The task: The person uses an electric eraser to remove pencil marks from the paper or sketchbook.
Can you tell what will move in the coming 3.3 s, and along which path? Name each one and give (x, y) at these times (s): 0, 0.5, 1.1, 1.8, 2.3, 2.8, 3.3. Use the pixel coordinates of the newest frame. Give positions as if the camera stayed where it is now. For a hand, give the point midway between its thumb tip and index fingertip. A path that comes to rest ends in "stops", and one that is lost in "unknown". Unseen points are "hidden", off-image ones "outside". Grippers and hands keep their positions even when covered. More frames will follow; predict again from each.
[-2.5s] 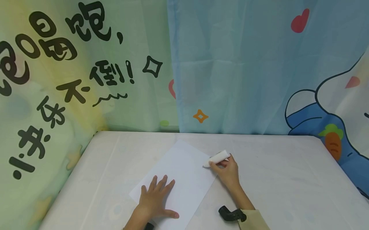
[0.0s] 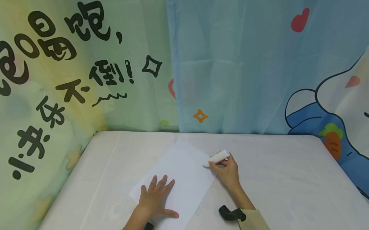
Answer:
right hand: (224, 157) (223, 157) (229, 155) (225, 156) (223, 157) (225, 156) (232, 151)

